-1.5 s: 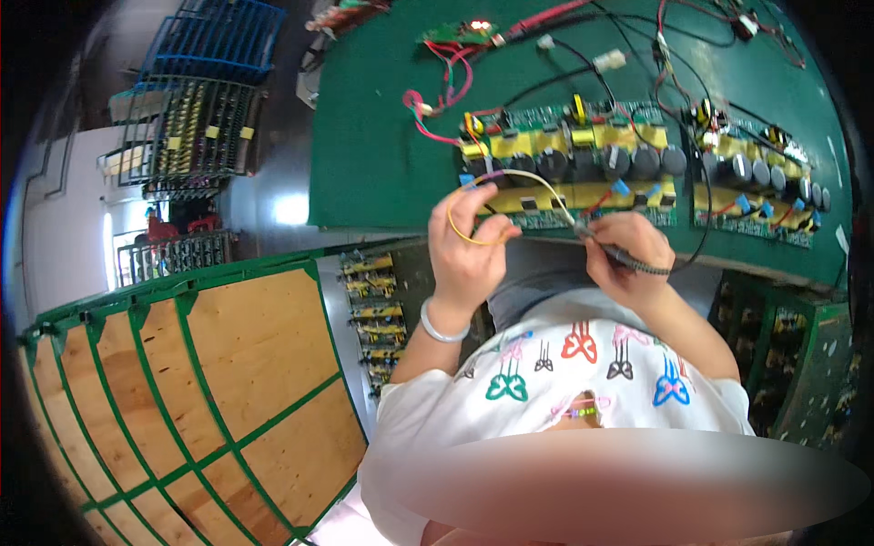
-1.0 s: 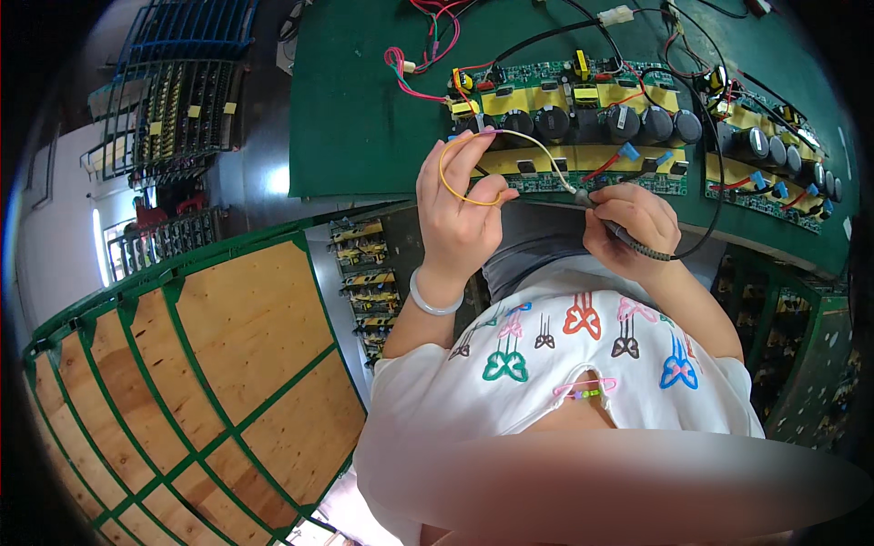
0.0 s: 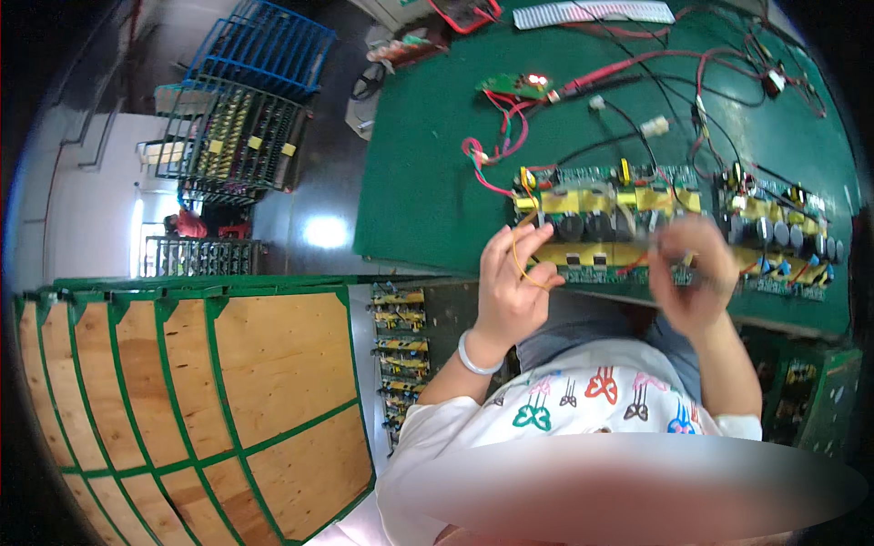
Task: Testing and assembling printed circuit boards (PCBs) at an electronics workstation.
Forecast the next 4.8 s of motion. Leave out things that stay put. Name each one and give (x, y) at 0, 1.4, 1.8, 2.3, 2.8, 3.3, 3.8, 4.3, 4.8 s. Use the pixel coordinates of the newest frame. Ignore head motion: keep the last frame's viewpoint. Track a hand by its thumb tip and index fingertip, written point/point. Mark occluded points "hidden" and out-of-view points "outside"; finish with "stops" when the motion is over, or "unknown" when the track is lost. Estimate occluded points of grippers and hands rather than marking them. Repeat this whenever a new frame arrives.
black test probe with yellow lead: (683, 259) (637, 145) (638, 144) (612, 144) (610, 145) (605, 151) (602, 146) (723, 123) (801, 81)
left hand: (553, 278)/(548, 271) (559, 279)/(550, 271) (559, 278)/(550, 271) (556, 278)/(549, 273) (558, 278)/(549, 275) (558, 276)/(551, 269) (554, 270)/(549, 264) (551, 242)/(542, 239) (717, 119)/(721, 111)
right hand: (653, 250)/(663, 240) (620, 161)/(632, 146) (620, 159)/(633, 145) (586, 158)/(598, 155) (588, 161)/(599, 159) (590, 163)/(599, 159) (586, 160)/(596, 156) (717, 115)/(711, 120) (773, 67)/(773, 59)

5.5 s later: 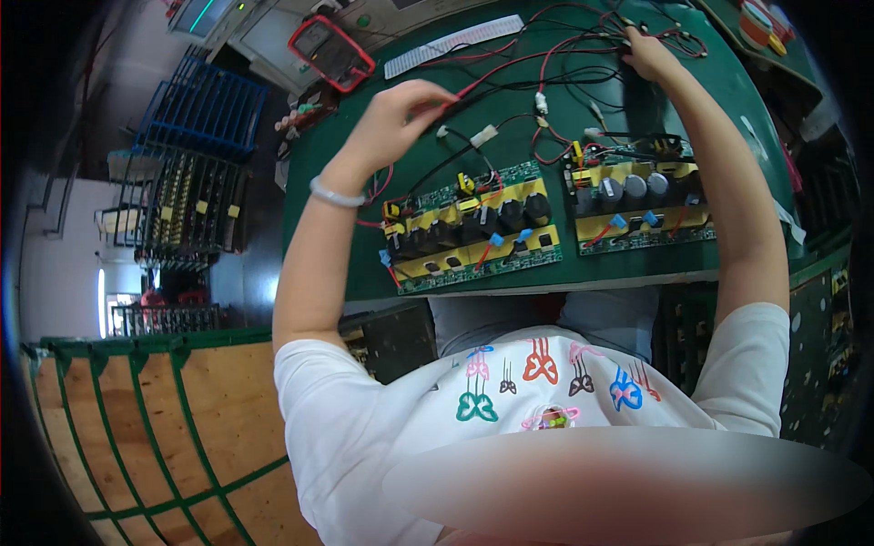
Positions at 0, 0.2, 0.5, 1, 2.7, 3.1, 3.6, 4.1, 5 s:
large green circuit board with black capacitors and yellow tape: (468, 229) (468, 229) (468, 229) (468, 229) (486, 223) (460, 213) (379, 190) (481, 171) (481, 187)
large green circuit board with black capacitors and yellow tape: (642, 195) (642, 195) (642, 195) (642, 195) (638, 196) (652, 209) hidden (800, 485) (823, 434)
red and black power cable with white connector: (489, 132) (489, 132) (487, 135) (487, 142) (543, 163) stops
left hand: (438, 115)/(454, 101) (369, 174)/(376, 163) (368, 217)/(369, 202) (386, 217)/(394, 204) (494, 225)/(502, 188) (447, 207)/(461, 174) (330, 183)/(341, 152) (432, 148)/(455, 123) (439, 147)/(464, 125)
right hand: (628, 51)/(625, 28) (593, 42)/(582, 22) (496, 139)/(484, 123) (500, 139)/(498, 130) (688, 199)/(678, 168) (691, 210)/(685, 184) unknown

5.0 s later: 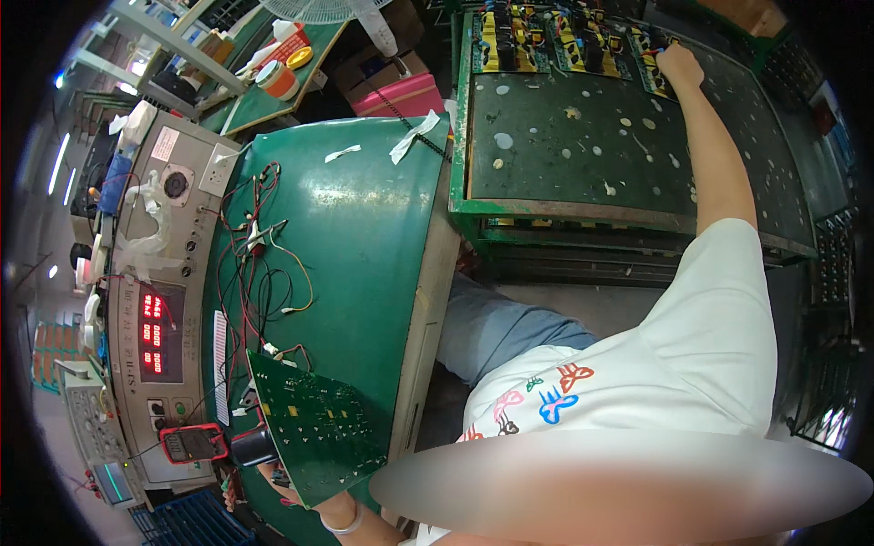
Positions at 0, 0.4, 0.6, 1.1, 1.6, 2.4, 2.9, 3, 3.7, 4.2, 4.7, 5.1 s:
large green circuit board with black capacitors and yellow tape: (311, 426) (317, 420) (317, 412) (350, 361) (367, 357) (338, 339) (497, 131) (609, 90) (746, 43) (717, 62) (707, 73) (687, 56)
left hand: (265, 446)/(259, 421) (262, 438)/(258, 414) (256, 436)/(257, 405) (310, 404)/(292, 373) (350, 383)/(322, 348) (342, 449)/(331, 443) (427, 404)/(427, 391) (415, 406)/(415, 393) (396, 420)/(394, 404) (392, 429)/(390, 411) (388, 433)/(387, 414) (394, 429)/(391, 407)
right hand: (665, 55)/(669, 57) (663, 51)/(669, 51) (659, 49)/(666, 48) (459, 48)/(436, 38) (377, 361)/(363, 330) (292, 341)/(295, 305) outside outside unknown

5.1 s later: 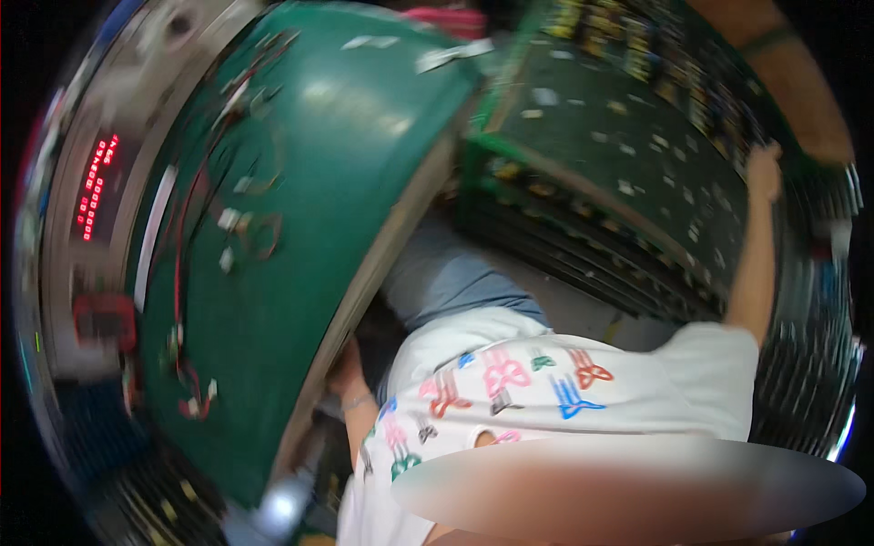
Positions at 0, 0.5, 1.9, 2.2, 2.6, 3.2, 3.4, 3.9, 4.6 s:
large green circuit board with black capacitors and yellow tape: hidden hidden (340, 479) (340, 479) (342, 482) (311, 542) (257, 527) (275, 364) (277, 298)
left hand: (308, 350)/(312, 325) (344, 374)/(345, 356) (367, 479)/(363, 484) (346, 475)/(343, 487) (352, 471)/(347, 483) (330, 519)/(317, 536) (298, 510)/(273, 522) (272, 424)/(270, 416) (236, 394)/(220, 379)
right hand: (758, 141)/(772, 144) (428, 295)/(412, 297) (397, 165)/(382, 177) (419, 164)/(401, 177) (425, 173)/(407, 186) (403, 208)/(386, 219) (401, 249)/(395, 265) (383, 288)/(379, 304) (389, 250)/(371, 267)

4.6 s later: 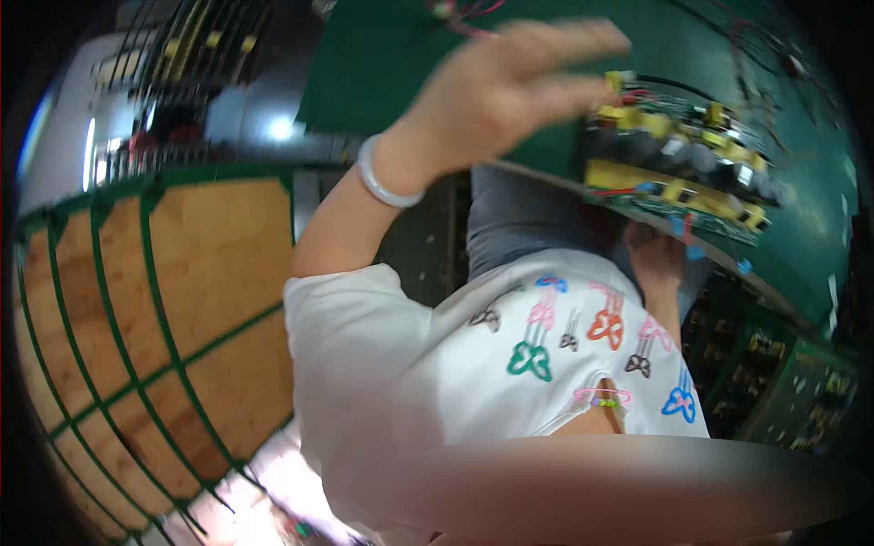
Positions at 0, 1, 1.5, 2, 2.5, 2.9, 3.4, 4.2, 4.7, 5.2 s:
large green circuit board with black capacitors and yellow tape: hidden (354, 244) (308, 218) (467, 109) (500, 115) (512, 112) (513, 90) (548, 107) stops
small green display board with pink wires: outside outside outside outside outside outside outside outside outside (601, 1)
left hand: (562, 102)/(598, 86) (372, 244)/(351, 241) (347, 234)/(315, 224) (372, 181)/(409, 158) (402, 149)/(432, 143) (410, 137)/(448, 135) (421, 110)/(455, 106) (444, 33)/(476, 16) outside (699, 105)/(707, 99)
right hand: (683, 230)/(666, 212) (736, 218)/(722, 199) (713, 224)/(698, 203) (683, 219)/(673, 194) (766, 247)/(773, 222) (734, 198)/(743, 164) (739, 175)/(748, 144) (769, 108)/(766, 78) (748, 107)/(746, 87) (753, 112)/(755, 106)

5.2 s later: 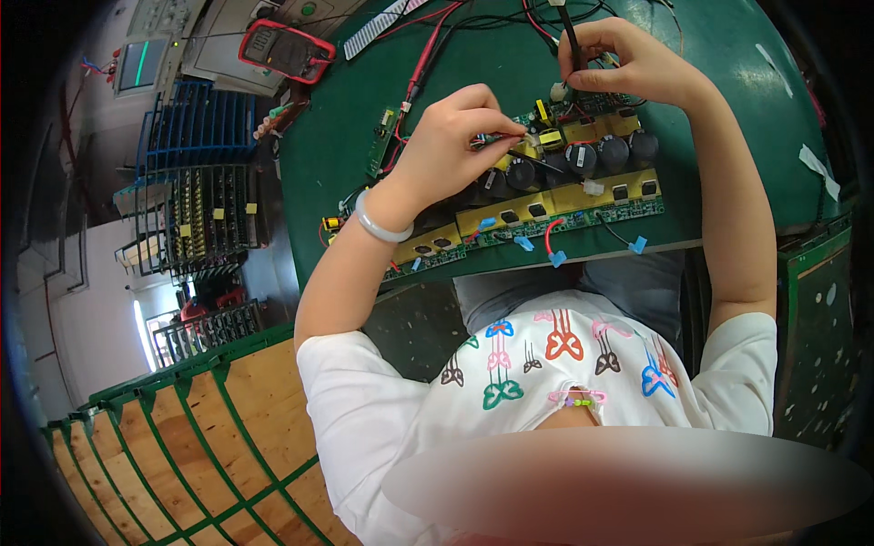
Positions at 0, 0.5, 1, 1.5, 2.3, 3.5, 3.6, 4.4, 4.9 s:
red and black power cable with white connector: (559, 91) (559, 91) (559, 91) (559, 91) outside outside outside outside (437, 91)
left hand: (515, 139)/(517, 128) (520, 139)/(522, 130) (523, 136)/(523, 129) (532, 136)/(529, 132) (544, 8)/(575, 4) (586, 19)/(578, 5) (587, 20)/(577, 6) (560, 16)/(553, 5) (435, 99)/(399, 49)
right hand: (572, 88)/(573, 77) (576, 83)/(581, 76) (578, 82)/(582, 76) (574, 75)/(573, 68) outside outside outside outside outside

